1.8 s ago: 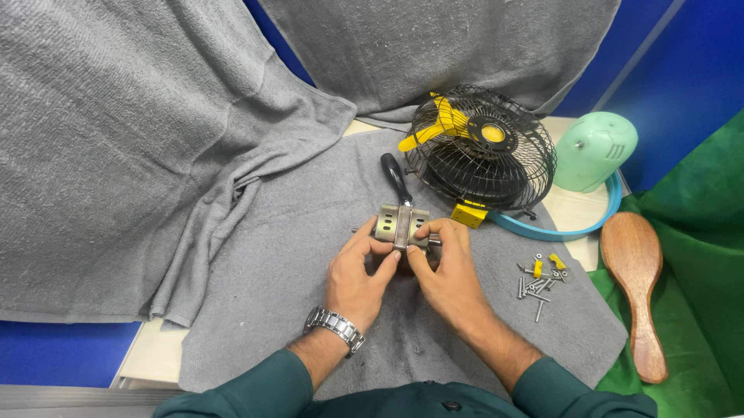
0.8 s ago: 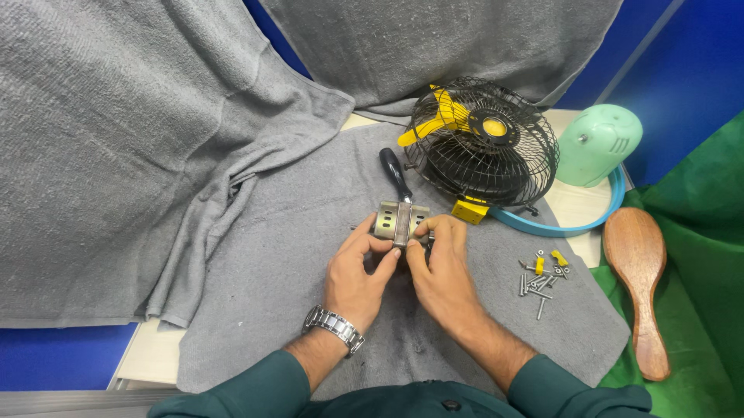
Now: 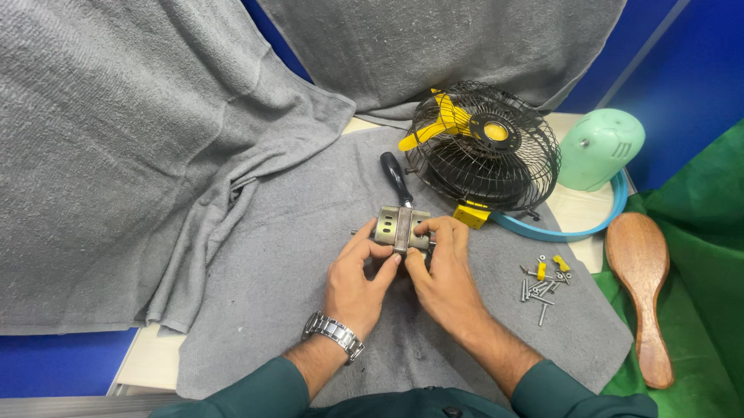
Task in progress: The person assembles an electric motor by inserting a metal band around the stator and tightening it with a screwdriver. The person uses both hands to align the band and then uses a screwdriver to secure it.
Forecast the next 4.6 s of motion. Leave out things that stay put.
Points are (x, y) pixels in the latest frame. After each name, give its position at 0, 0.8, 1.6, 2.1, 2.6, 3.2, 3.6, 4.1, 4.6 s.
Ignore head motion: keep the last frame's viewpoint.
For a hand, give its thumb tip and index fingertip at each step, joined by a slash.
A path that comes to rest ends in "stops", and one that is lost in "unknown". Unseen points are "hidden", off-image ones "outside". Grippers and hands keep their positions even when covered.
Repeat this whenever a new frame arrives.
left hand: (395, 258)/(389, 256) (395, 260)/(386, 253) (412, 265)/(392, 253) (414, 262)/(395, 254) (413, 263)/(394, 253) stops
right hand: (413, 251)/(421, 226) (415, 257)/(430, 229) (421, 259)/(423, 249) (419, 256)/(426, 243) (418, 253)/(424, 242) (412, 262)/(419, 249) (414, 263)/(421, 247) (413, 263)/(420, 249) (413, 258)/(419, 239)

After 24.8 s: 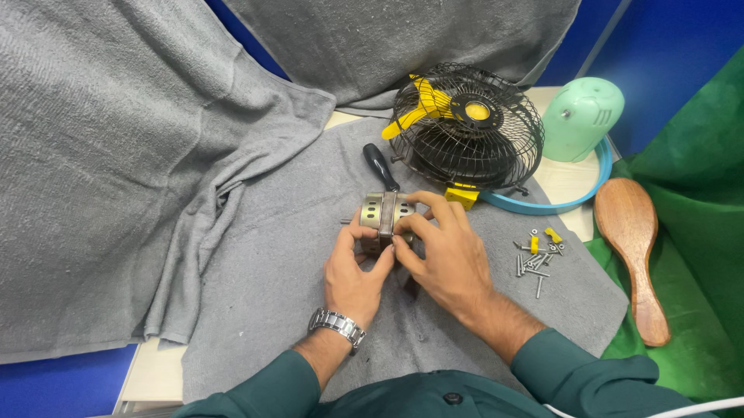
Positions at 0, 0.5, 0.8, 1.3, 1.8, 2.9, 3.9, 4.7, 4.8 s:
metal electric fan motor: (387, 216) (387, 217) (387, 217) (388, 216) (388, 216) (390, 220) (407, 232) (374, 261) (372, 260)
left hand: (392, 249)/(374, 233) (392, 248)/(374, 235) (392, 249)/(375, 236) (394, 247)/(375, 237) (393, 247)/(376, 238) (394, 252)/(374, 222) (396, 258)/(428, 205) (388, 237)/(377, 227) (368, 240)/(367, 226)
right hand: (397, 245)/(404, 235) (398, 243)/(403, 230) (400, 226)/(403, 209) (402, 231)/(405, 206) (399, 228)/(405, 207) (413, 226)/(414, 213) (484, 281)/(473, 277) (420, 229)/(428, 225) (430, 204)/(436, 202)

